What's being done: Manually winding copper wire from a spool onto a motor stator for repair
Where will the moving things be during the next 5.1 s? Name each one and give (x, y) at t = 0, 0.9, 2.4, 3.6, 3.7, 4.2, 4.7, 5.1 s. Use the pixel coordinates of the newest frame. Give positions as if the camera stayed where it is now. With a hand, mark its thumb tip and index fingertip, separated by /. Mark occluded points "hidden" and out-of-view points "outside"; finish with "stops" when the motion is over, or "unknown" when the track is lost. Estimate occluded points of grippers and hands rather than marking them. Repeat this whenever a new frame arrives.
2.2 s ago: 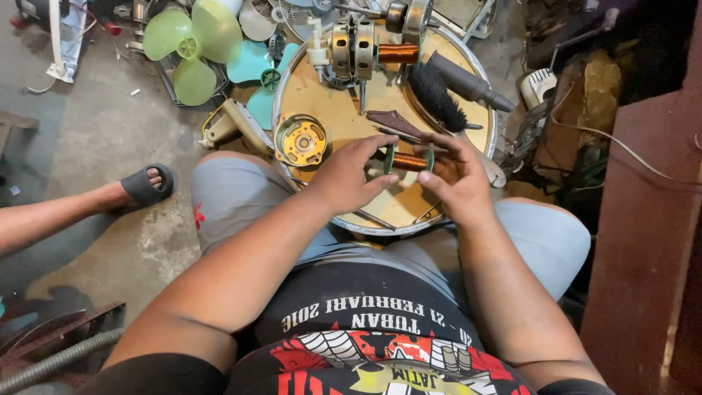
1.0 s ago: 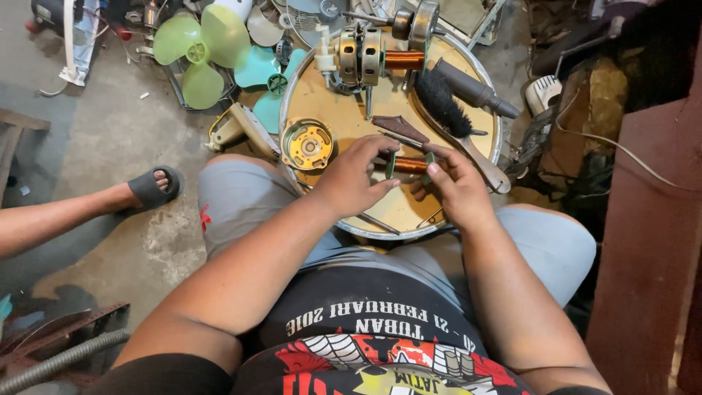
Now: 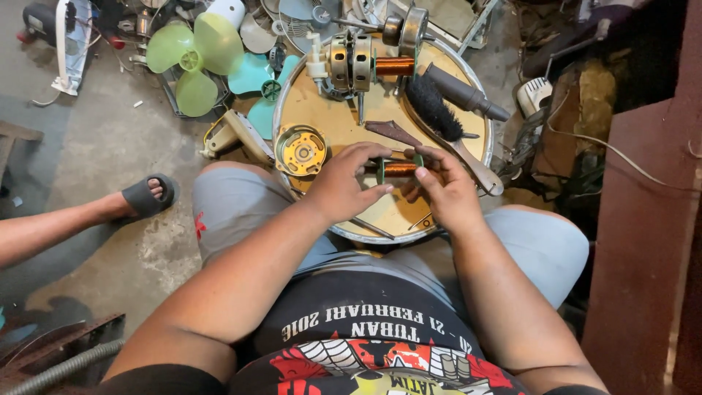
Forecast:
right hand: (420, 171)/(419, 148) (419, 177)/(422, 142) (422, 170)/(423, 144) (417, 177)/(429, 143) (418, 182)/(432, 145) (415, 181)/(428, 154) (416, 183)/(428, 151) (409, 184)/(422, 149)

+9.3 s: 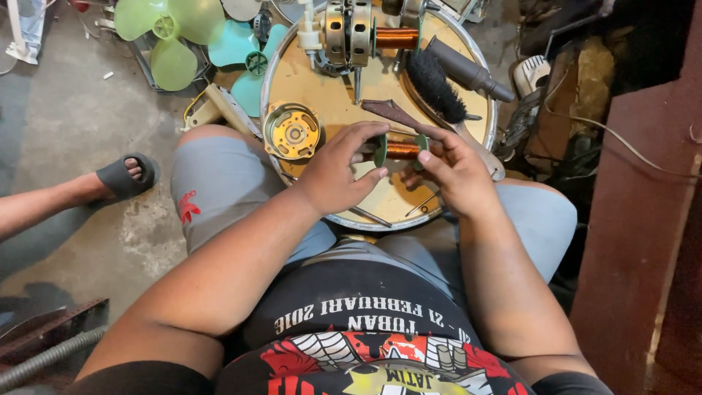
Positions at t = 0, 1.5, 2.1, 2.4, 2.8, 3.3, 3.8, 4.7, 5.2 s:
green spool of copper wire: (403, 150) (404, 151) (400, 152) (398, 148) (400, 149) (395, 144) (406, 131) (404, 140) (397, 145)
left hand: (383, 171)/(386, 126) (384, 170)/(383, 126) (384, 171)/(385, 129) (383, 162)/(384, 125) (383, 161)/(390, 128) (375, 146)/(378, 117) (390, 143)/(387, 101) (388, 155)/(389, 109) (381, 157)/(382, 114)
right hand: (423, 158)/(418, 129) (413, 174)/(422, 131) (424, 158)/(421, 124) (413, 165)/(419, 128) (409, 155)/(412, 129) (406, 162)/(413, 128) (416, 154)/(414, 115) (430, 148)/(424, 120) (423, 152)/(419, 131)

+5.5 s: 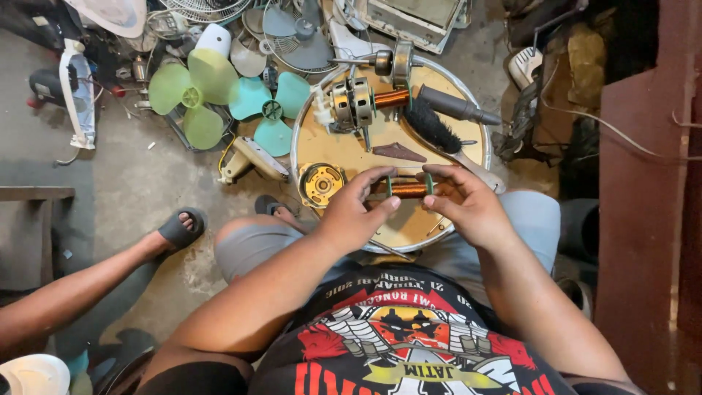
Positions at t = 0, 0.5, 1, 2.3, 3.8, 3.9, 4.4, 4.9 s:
green spool of copper wire: (409, 189) (414, 197) (423, 208) (428, 203) (412, 199) (407, 190) (392, 185) (395, 225)
left hand: (397, 205)/(391, 171) (399, 214)/(392, 177) (409, 227)/(406, 188) (413, 222)/(404, 176) (392, 212)/(387, 176) (391, 206)/(386, 177) (394, 202)/(370, 171) (375, 207)/(391, 199)
right hand: (426, 202)/(428, 167) (434, 206)/(433, 167) (441, 209)/(435, 182) (445, 211)/(438, 181) (404, 208)/(399, 193) (402, 209)/(397, 195) (416, 203)/(409, 204) (404, 211)/(398, 203)

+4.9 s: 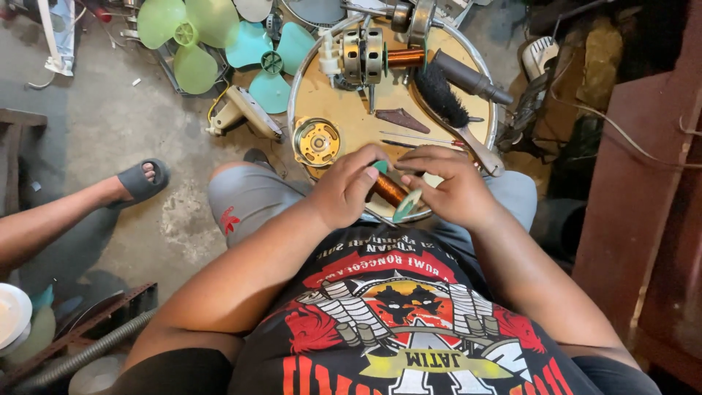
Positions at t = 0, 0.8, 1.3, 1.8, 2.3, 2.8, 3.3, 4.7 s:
green spool of copper wire: (391, 191) (395, 199) (375, 153) (395, 180) (379, 151) (398, 189) (378, 152) (380, 164)
left hand: (373, 169)/(390, 164) (388, 183)/(390, 174) (357, 141)/(355, 141) (396, 168)/(378, 158) (370, 137)/(357, 137) (392, 164)/(394, 161) (375, 142)/(352, 134) (371, 147)/(364, 145)
right hand: (402, 177)/(397, 169) (409, 190)/(407, 189) (392, 192)/(393, 176) (411, 173)/(410, 171) (388, 196)/(389, 176) (408, 170)/(406, 167) (392, 189)/(392, 178) (394, 206)/(397, 186)

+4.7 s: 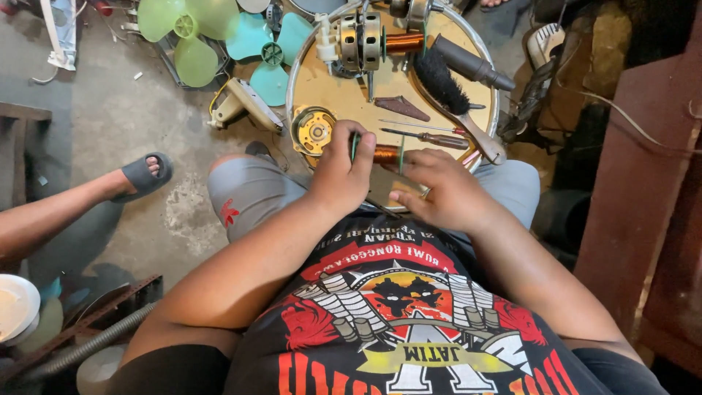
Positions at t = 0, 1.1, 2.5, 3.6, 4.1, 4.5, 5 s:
green spool of copper wire: (380, 153) (382, 168) (367, 146) (378, 149) (388, 184) (395, 188) (407, 183)
left hand: (370, 135)/(364, 134) (391, 165)/(371, 149) (372, 138)/(343, 130) (386, 158)/(362, 132) (397, 192)/(393, 167) (399, 198)/(393, 170) (406, 192)/(392, 149)
right hand: (394, 195)/(397, 175) (400, 182)/(401, 175) (386, 183)/(385, 170) (398, 181)/(398, 170) (412, 176)/(421, 181) (416, 161)/(422, 125) (425, 204)/(422, 162)

